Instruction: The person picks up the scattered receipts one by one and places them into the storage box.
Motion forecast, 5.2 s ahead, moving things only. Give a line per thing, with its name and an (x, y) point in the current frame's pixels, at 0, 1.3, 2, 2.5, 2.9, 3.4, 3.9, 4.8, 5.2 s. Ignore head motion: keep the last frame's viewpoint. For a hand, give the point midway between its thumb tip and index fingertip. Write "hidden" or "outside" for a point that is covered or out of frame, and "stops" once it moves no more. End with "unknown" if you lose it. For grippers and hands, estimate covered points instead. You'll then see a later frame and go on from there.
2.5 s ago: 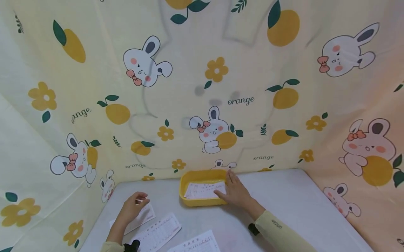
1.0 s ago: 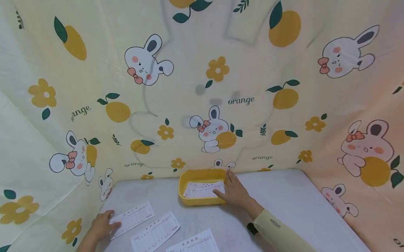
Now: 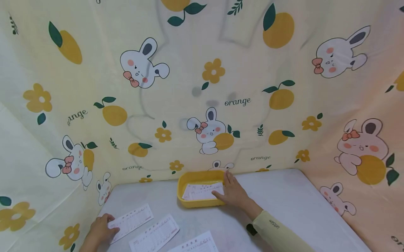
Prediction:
white paper receipt: (131, 222) (134, 217) (136, 206) (143, 197) (153, 191) (165, 186) (173, 185) (189, 185) (195, 186)
left hand: (119, 227) (118, 216) (119, 202) (126, 196) (136, 189) (148, 182) (158, 180) (176, 178) (183, 178)

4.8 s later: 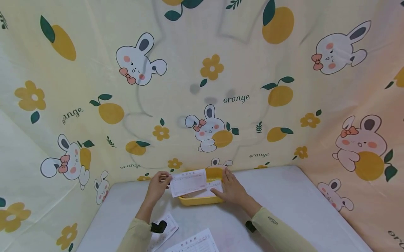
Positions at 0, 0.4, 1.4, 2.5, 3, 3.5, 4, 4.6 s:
white paper receipt: (188, 183) (194, 184) (201, 188) stops
white paper receipt: (161, 234) (161, 234) (161, 234) (161, 234) (161, 234) (161, 234) (161, 234) (151, 234)
left hand: (174, 176) (182, 176) (187, 180) (168, 195) (158, 203) (146, 213) (142, 225) (145, 235)

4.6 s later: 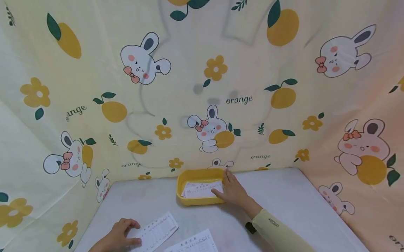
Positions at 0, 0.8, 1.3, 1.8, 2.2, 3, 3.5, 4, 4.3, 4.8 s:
white paper receipt: (154, 233) (155, 232) (155, 231) (155, 230) (155, 229) (155, 229) (154, 226) (156, 218) (156, 210) (156, 198)
left hand: (145, 234) (144, 235) (144, 234) (144, 234) (144, 234) (144, 232) (144, 222) (143, 211) (142, 205) (141, 195)

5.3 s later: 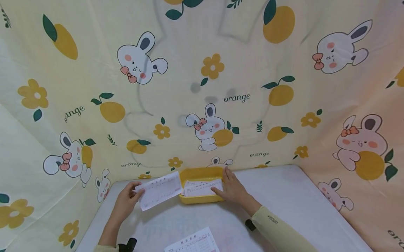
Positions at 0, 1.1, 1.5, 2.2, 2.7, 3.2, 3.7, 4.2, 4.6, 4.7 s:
white paper receipt: (160, 190) (181, 181) (188, 180) (196, 180) (198, 183) (201, 186) (201, 185) (201, 189) stops
left hand: (147, 188) (170, 178) (177, 176) (186, 175) (189, 178) (192, 180) (190, 180) (187, 181) (180, 185) (179, 188)

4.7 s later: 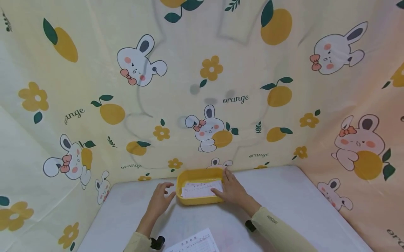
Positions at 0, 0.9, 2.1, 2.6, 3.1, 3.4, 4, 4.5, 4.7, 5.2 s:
white paper receipt: (193, 244) (193, 244) (193, 244) (192, 245) (190, 244) (189, 242) (188, 239) (188, 239) (187, 238) (184, 236)
left hand: (179, 189) (174, 212) (176, 239) (177, 243) (176, 244) (176, 242) (175, 241) (175, 240) (175, 238) (171, 233)

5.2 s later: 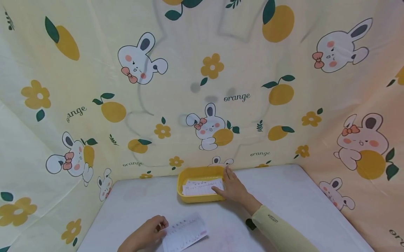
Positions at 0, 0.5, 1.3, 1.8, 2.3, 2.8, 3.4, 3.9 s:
white paper receipt: (184, 233) (181, 223) (177, 198) (182, 187) (188, 181) (194, 176) (196, 180) hidden
left hand: (172, 230) (169, 221) (165, 199) (170, 189) (176, 183) (182, 178) (184, 178) unknown

